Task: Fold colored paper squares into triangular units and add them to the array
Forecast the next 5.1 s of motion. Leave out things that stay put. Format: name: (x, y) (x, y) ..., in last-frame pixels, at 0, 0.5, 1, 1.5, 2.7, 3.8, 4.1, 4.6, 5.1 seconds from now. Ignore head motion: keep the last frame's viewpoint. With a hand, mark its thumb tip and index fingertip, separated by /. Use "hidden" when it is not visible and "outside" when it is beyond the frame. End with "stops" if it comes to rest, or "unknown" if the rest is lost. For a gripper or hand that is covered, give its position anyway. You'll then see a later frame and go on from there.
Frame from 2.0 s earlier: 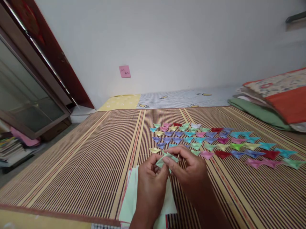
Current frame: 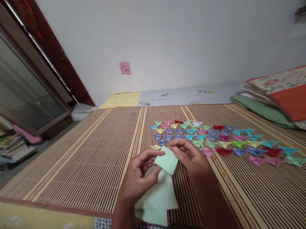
light green folded paper unit: (167, 160) (162, 158) (163, 159) (164, 164) (164, 151) (158, 151) (158, 152) (161, 155) (159, 155)
left hand: (163, 167)/(164, 156) (161, 161)/(162, 156) (160, 154)/(159, 154) (164, 157)/(161, 151) (162, 152)/(165, 148) (154, 149)/(154, 148) (154, 149)/(155, 148) (158, 151)/(160, 152) (156, 150)/(153, 152)
right hand: (173, 146)/(170, 145) (172, 157)/(169, 159) (167, 153)/(168, 158) (163, 155)/(162, 158) (168, 150)/(169, 149) (165, 152)/(168, 157) (164, 152)/(162, 150) (166, 151)/(167, 157) (163, 152)/(164, 154)

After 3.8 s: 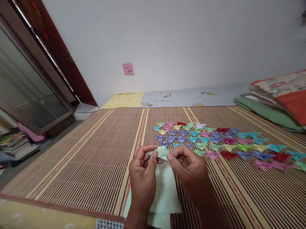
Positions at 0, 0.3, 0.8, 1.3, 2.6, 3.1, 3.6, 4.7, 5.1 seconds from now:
light green folded paper unit: (162, 153) (162, 153) (165, 157) (162, 156) (164, 165) (166, 160) (160, 156) stops
left hand: (157, 150)/(157, 149) (158, 150)/(159, 149) (161, 152)/(164, 154) (160, 152)/(156, 153) (160, 151)/(160, 167) (165, 155)/(166, 159) (159, 158)/(165, 143) (161, 154)/(164, 151) (162, 155)/(159, 144)
right hand: (169, 154)/(172, 159) (168, 154)/(166, 152) (170, 153)/(171, 159) (166, 154)/(167, 156) (165, 155)/(168, 164) (169, 150)/(169, 156) (164, 157)/(166, 156) (166, 153)/(166, 158) (165, 154)/(166, 153)

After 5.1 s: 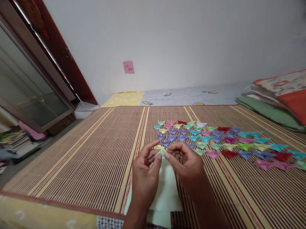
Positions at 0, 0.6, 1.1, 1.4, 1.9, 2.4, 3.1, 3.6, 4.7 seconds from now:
left hand: (163, 153)/(160, 142) (166, 152)/(165, 154) (163, 154)/(162, 158) (164, 157)/(158, 157) (163, 155)/(162, 160) (162, 153)/(162, 161) (159, 152)/(158, 149) (156, 151)/(157, 148) (162, 154)/(162, 158)
right hand: (166, 152)/(167, 152) (172, 149)/(171, 150) (168, 155)/(166, 156) (168, 155)/(164, 152) (166, 155)/(166, 164) (165, 154)/(169, 167) (165, 154)/(165, 164) (165, 155)/(160, 158) (172, 152)/(168, 157)

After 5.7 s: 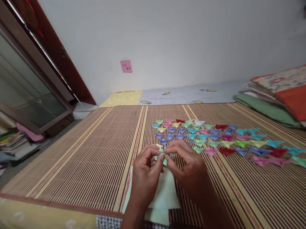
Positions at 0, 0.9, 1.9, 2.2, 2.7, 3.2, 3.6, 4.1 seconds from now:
left hand: (163, 155)/(164, 158) (160, 156)/(162, 157) (155, 156)/(164, 163) (156, 157)/(164, 159) (161, 161)/(166, 164) (157, 157)/(165, 160) (158, 157)/(164, 161) (162, 158)/(161, 145)
right hand: (168, 154)/(164, 156) (167, 154)/(165, 160) (167, 156)/(164, 162) (168, 156)/(166, 163) (167, 159)/(164, 162) (173, 157)/(174, 160) (173, 156)/(174, 160) (171, 154)/(172, 157)

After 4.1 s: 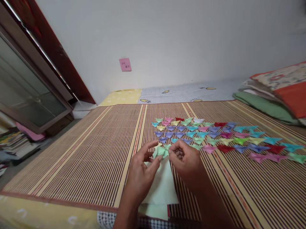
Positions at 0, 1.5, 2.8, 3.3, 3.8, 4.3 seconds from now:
light green folded paper unit: (161, 152) (238, 156) (241, 157) (240, 157) (239, 156) (237, 154)
left hand: (161, 156)/(160, 143) (161, 149)/(159, 146) stops
right hand: (170, 151)/(170, 155) (243, 151)/(246, 147) (257, 164)/(246, 159) (258, 165)/(247, 157) (249, 163)/(244, 161) (243, 159)/(238, 159)

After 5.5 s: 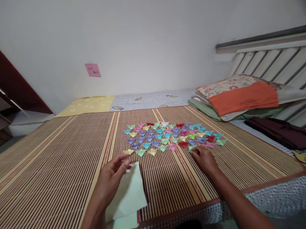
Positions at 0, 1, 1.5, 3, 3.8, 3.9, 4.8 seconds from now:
light green paper square: (128, 190) (128, 190) (128, 190) (118, 197) (121, 188) (121, 186) (130, 164)
left hand: (130, 159)/(131, 156) (119, 158)/(119, 156) (123, 159)/(122, 157) (102, 156)/(105, 156) (102, 157)/(106, 156) (103, 157)/(106, 156) (115, 156)/(118, 153)
right hand: (192, 150)/(193, 153) (196, 153)/(195, 153) (193, 151)/(193, 155) (127, 198)/(124, 188) (111, 222)/(111, 220) (115, 214)/(113, 218) (147, 144)/(149, 142)

